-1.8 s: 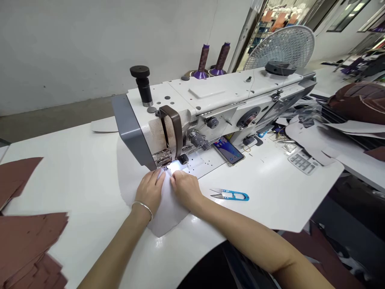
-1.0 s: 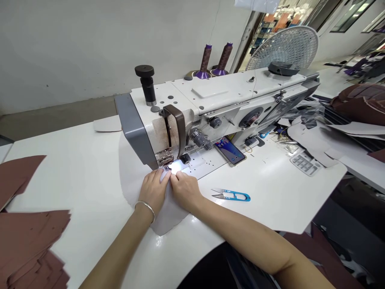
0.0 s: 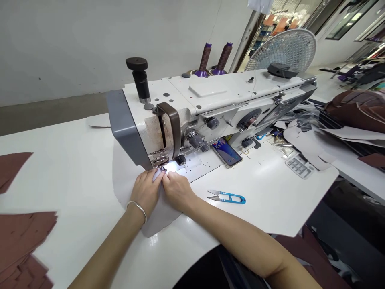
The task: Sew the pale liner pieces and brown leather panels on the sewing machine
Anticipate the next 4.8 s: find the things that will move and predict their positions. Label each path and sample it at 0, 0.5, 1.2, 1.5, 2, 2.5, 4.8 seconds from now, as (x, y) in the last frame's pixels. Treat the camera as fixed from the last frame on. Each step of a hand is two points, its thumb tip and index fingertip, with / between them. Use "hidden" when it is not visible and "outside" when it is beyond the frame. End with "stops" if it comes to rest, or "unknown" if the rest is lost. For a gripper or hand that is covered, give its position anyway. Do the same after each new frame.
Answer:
pale-backed brown leather panel: (130, 177) (127, 170) (125, 167) (125, 165) (125, 161) (123, 157) hidden
left hand: (155, 181)/(163, 173) (153, 183)/(163, 174) (157, 184)/(163, 177) (159, 186)/(164, 181) (157, 184)/(162, 177) (151, 179)/(158, 171) unknown
right hand: (166, 182)/(163, 180) (169, 182)/(165, 182) (168, 182)/(166, 184) (168, 184)/(167, 184) (167, 181)/(164, 180) (168, 181)/(165, 181) (165, 187)/(163, 189)

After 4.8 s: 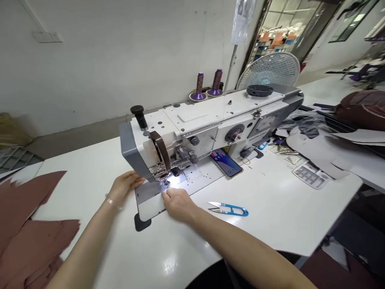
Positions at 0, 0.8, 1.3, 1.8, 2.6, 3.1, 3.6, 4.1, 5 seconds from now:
pale-backed brown leather panel: (18, 205) outside hidden hidden (93, 220) (101, 226) (112, 213) (114, 212) (116, 207)
right hand: (168, 198)/(167, 201) (165, 200)/(164, 201) (165, 200)/(164, 200) (148, 208)/(151, 218) (170, 214)/(166, 211) (176, 198)/(174, 203) (173, 198)/(172, 199) (171, 199)/(168, 197) (173, 196)/(169, 195)

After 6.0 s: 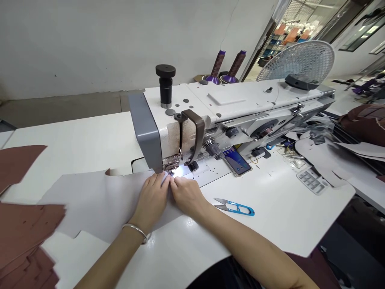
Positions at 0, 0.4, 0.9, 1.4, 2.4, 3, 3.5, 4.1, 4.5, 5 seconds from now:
pale-backed brown leather panel: (114, 201) (111, 200) (110, 191) (107, 172) (111, 152) (108, 149) (105, 150) (90, 172) stops
left hand: (164, 186)/(170, 177) (165, 189)/(169, 178) (163, 189)/(167, 178) (167, 191)/(171, 180) (163, 188)/(169, 181) (161, 185)/(168, 177) (161, 183)/(163, 175) (164, 181)/(165, 184) (162, 182)/(168, 180) (161, 184)/(170, 181)
right hand: (174, 187)/(172, 187) (174, 185)/(172, 187) (175, 182)/(174, 185) (177, 185)/(174, 188) (175, 186)/(172, 187) (175, 185)/(173, 187) (176, 183)/(173, 184) (170, 180)/(170, 182) (173, 178)/(171, 181) (177, 186)/(173, 185)

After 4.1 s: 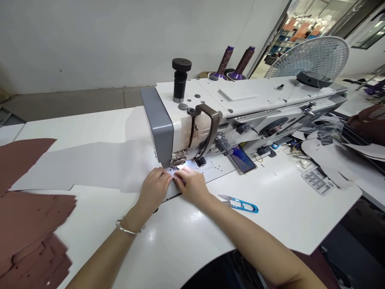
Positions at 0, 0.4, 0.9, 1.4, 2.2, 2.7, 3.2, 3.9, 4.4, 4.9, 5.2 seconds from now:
pale-backed brown leather panel: (99, 165) (98, 165) (98, 165) (99, 164) (101, 160) (64, 145) (164, 247) (161, 230) (163, 224) stops
left hand: (170, 176)/(170, 179) (168, 177)/(174, 175) (167, 179)/(175, 177) (163, 177)/(174, 173) (154, 171)/(161, 168) unknown
right hand: (176, 176)/(175, 178) (179, 174)/(176, 177) (182, 181)/(177, 181) (179, 179)/(176, 175) (181, 179)/(178, 180) (179, 179)/(177, 180) (182, 180)/(180, 182) (182, 190)/(178, 188) (181, 184)/(177, 183) stops

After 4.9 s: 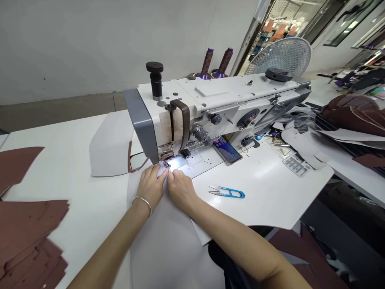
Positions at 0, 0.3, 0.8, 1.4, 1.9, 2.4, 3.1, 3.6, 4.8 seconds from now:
pale-backed brown leather panel: (158, 218) (158, 218) (158, 215) (156, 209) (153, 202) (149, 194) (144, 185) (139, 178) (136, 175)

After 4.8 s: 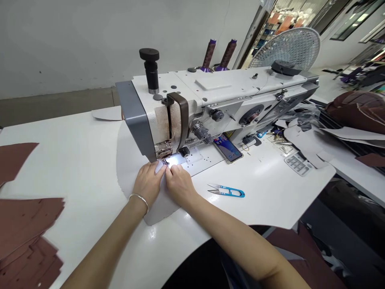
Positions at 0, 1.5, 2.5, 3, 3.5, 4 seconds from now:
pale-backed brown leather panel: (134, 173) (129, 158) (129, 159) (134, 159) (139, 159) (133, 149)
left hand: (157, 174)/(166, 167) (159, 177)/(164, 172) (152, 174)/(158, 166) (152, 172)/(158, 165) unknown

